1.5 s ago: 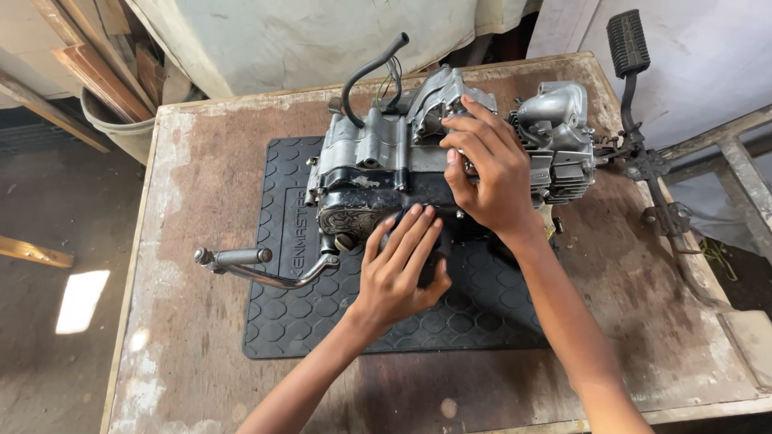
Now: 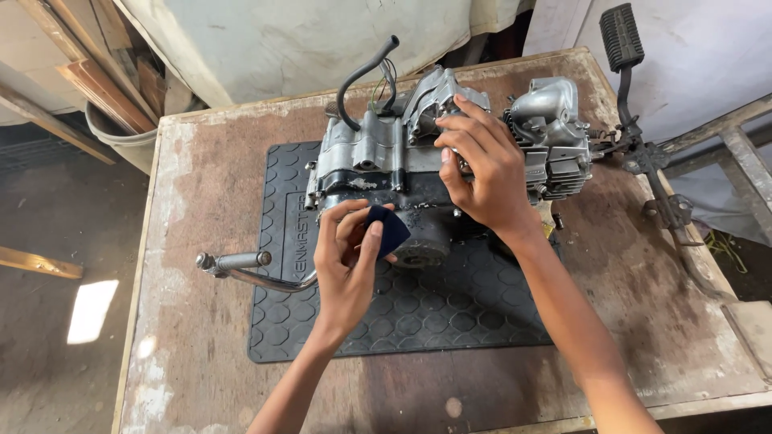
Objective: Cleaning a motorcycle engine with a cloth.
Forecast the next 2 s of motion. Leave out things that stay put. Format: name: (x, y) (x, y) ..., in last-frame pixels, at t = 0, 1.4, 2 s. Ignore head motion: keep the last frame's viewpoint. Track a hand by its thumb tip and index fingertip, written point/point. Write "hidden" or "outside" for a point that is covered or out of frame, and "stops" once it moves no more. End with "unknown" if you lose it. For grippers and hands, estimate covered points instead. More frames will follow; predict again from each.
left hand: (372, 225)/(365, 201) (393, 238)/(408, 208) (406, 215)/(394, 211)

